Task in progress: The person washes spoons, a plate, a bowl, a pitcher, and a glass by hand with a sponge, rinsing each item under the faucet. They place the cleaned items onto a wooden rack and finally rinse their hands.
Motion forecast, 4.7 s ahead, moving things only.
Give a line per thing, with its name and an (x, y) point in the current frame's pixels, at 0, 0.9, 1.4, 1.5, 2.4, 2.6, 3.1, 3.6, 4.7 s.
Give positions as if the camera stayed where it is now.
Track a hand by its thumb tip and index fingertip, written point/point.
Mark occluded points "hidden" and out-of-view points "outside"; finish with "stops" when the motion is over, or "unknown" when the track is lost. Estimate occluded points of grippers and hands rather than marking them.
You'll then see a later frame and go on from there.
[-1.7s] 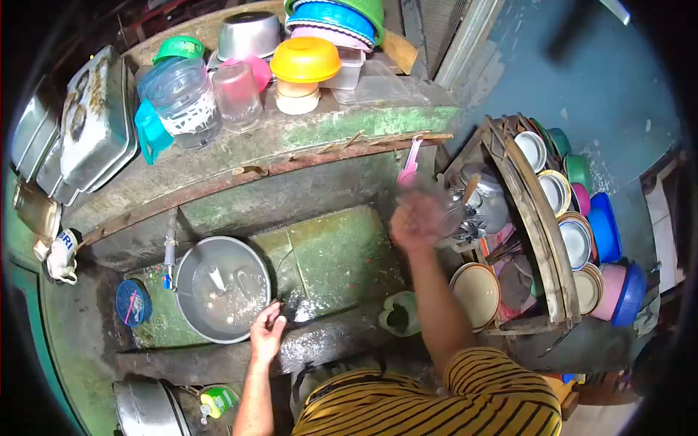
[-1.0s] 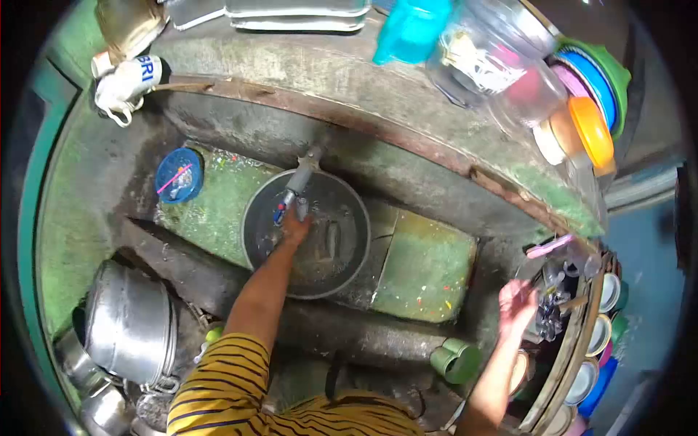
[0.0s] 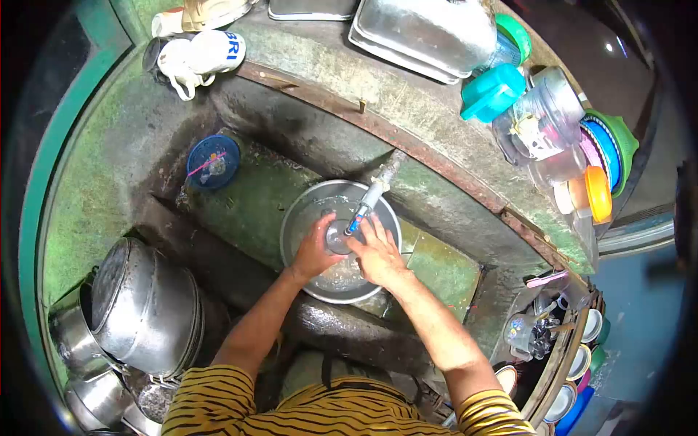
clear glass mug: (341, 237) (340, 236) (349, 245) (348, 246) (337, 238) (328, 232) (378, 267) (569, 308) (570, 288)
left hand: (347, 254)/(332, 213) (339, 230)/(344, 219) (358, 231)/(356, 224) (353, 232)/(352, 226) (342, 219)/(346, 210) (321, 202)/(333, 200) (373, 271)/(372, 244) (419, 327)/(422, 311) (377, 253)/(375, 217)
right hand: (364, 254)/(354, 232) (346, 261)/(346, 257) (327, 263)/(325, 252) (329, 272)/(328, 267) (333, 254)/(331, 252) (333, 230)/(333, 229) (399, 265)/(394, 264) (569, 317)/(567, 307) (464, 301)/(456, 299)

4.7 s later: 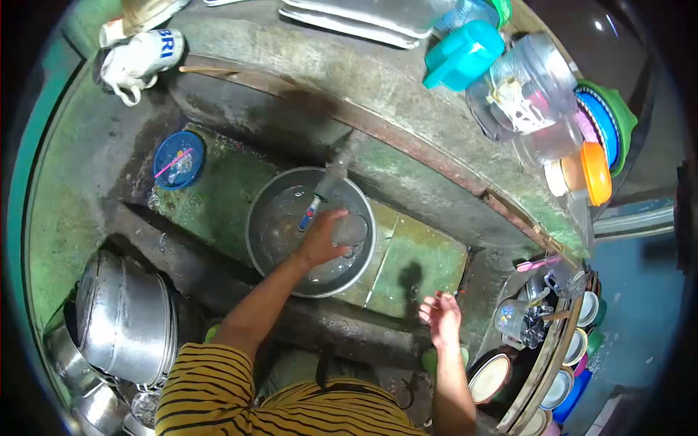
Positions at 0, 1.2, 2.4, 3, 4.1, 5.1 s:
clear glass mug: (348, 231) (312, 212) (288, 244) (490, 308) (591, 294) (519, 424)
left hand: (345, 244)/(340, 205) (288, 220)/(286, 206) (271, 227)/(293, 228) (386, 319)/(390, 294) (410, 349)/(407, 336) (510, 431)/(544, 410)
right hand: (446, 293)/(438, 291) (308, 234)/(308, 228) (297, 241)/(301, 240) (497, 299)/(492, 295) (581, 302)/(605, 293) (507, 421)/(545, 396)

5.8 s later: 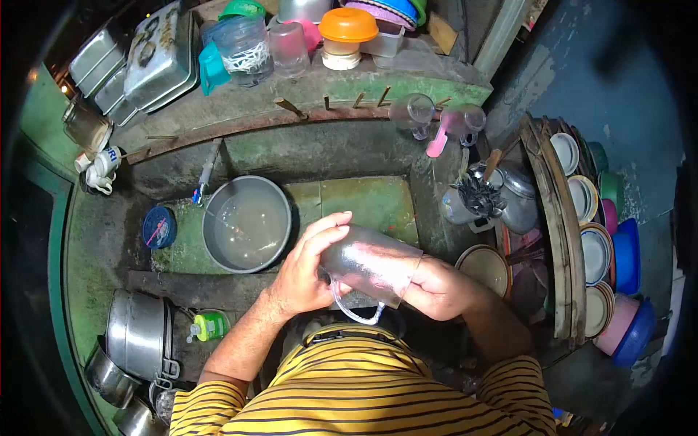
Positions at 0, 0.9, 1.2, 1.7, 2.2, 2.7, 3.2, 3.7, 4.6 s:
clear glass mug: (369, 267) (335, 261) (316, 276) (305, 280) (322, 272) (346, 260) (360, 274) (363, 265) (310, 262)
dark green scouring sponge: (401, 282) (401, 282) (401, 282) (400, 282) (409, 268) (346, 266) (356, 281) (347, 262) (424, 262)
left hand: (359, 280)/(347, 227) (334, 290)/(310, 215) (291, 233)/(304, 219) (303, 258)/(316, 235) (311, 251)/(310, 233) (321, 255)/(331, 220) (350, 301)/(353, 232) (357, 301)/(342, 219) (284, 220)/(317, 204)
right hand: (397, 285)/(365, 268) (378, 289)/(357, 265) (431, 259)/(429, 250) (400, 283)/(397, 271) (422, 264)/(419, 245) (384, 293)/(362, 267) (376, 313)/(348, 265) (363, 298)/(340, 275) (420, 287)/(434, 267)

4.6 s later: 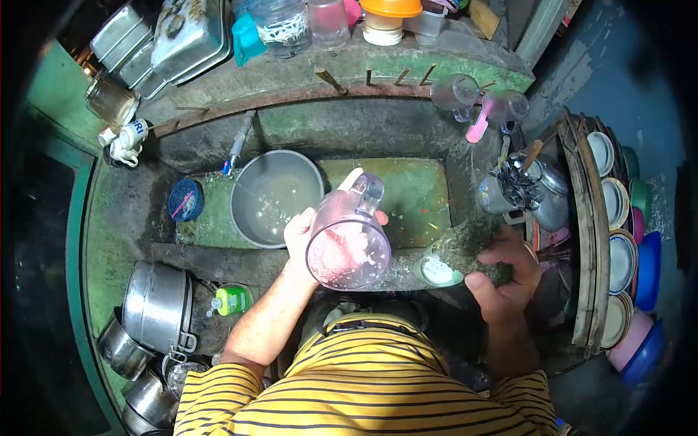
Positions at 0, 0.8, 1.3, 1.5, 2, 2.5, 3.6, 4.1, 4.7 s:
clear glass mug: (348, 240) (368, 227) (399, 250) (409, 257) (395, 233) (403, 257) (367, 259) (385, 243) (385, 229)
dark green scouring sponge: (471, 249) (404, 249) (380, 248) (389, 254) (371, 229) (365, 242) (368, 279) (367, 248) (374, 248)
left hand: (324, 193)/(360, 178) (326, 207)/(368, 183) (380, 281)/(377, 194) (400, 295)/(397, 206) (386, 274)/(380, 185) (384, 266)/(378, 203) (351, 256)/(342, 205) (348, 210)/(353, 195) (340, 187)/(348, 174)
right hand: (466, 275)/(481, 254) (426, 285)/(407, 258) (425, 297)/(392, 253) (428, 302)/(397, 259) (417, 268)/(397, 226) (393, 274)/(367, 259) (372, 316)/(342, 257) (380, 268)/(356, 245) (378, 278)/(346, 232)

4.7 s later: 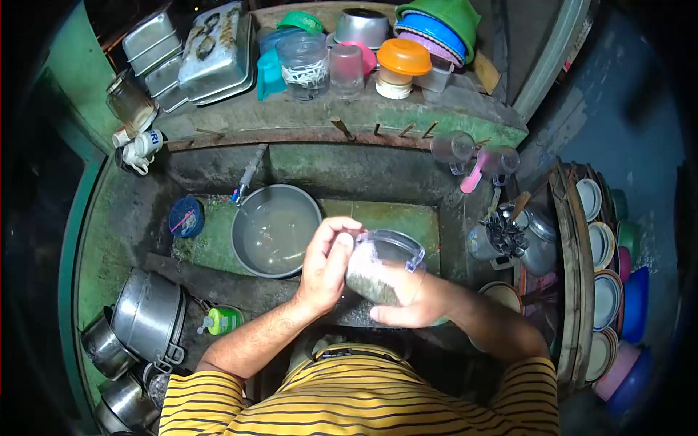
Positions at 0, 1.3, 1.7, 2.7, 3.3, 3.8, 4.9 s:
clear glass mug: (383, 268) (382, 273) (386, 267) (376, 276) (348, 255) (317, 263) (254, 230)
dark green scouring sponge: (373, 282) (364, 257) (368, 256) (368, 263) (403, 271) (443, 274) hidden
left hand: (348, 230)/(355, 219) (348, 228)/(372, 229) (369, 238)/(370, 223) (361, 265)/(368, 230) (318, 236)/(342, 212) (290, 233)/(324, 218) (246, 225)/(256, 220)
right hand: (374, 309)/(350, 268) (383, 307)/(356, 267) (376, 283)/(349, 261) (377, 325)/(359, 271) (392, 283)/(393, 263) (450, 277)/(450, 255) (247, 223)/(250, 220)

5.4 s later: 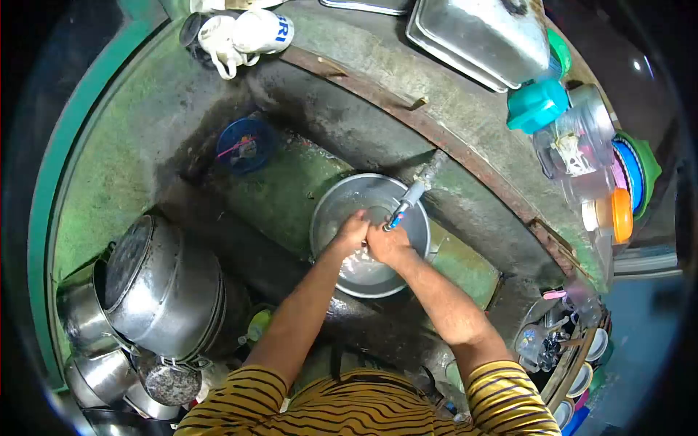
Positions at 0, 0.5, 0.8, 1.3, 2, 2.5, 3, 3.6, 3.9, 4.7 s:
clear glass mug: (373, 223) (381, 220) (369, 236) (472, 276) (392, 247) (377, 235) (368, 245) (368, 233) (371, 239) (364, 221)
left hand: (373, 219)/(376, 214) (385, 214)/(386, 204) (363, 210)/(369, 205) (378, 231)/(383, 226) (382, 233)/(387, 220) (365, 237)/(370, 205) (364, 226)/(366, 216) (369, 218)/(367, 205) (372, 212)/(372, 209) (364, 191)/(370, 187)
right hand: (372, 240)/(374, 236) (366, 228)/(368, 217) (365, 245)/(365, 238) (486, 286)/(475, 274) (389, 265)/(388, 253) (425, 283)/(425, 278) (381, 267)/(373, 253) (373, 255)/(360, 238) (375, 250)/(372, 243) (361, 214)/(362, 214)

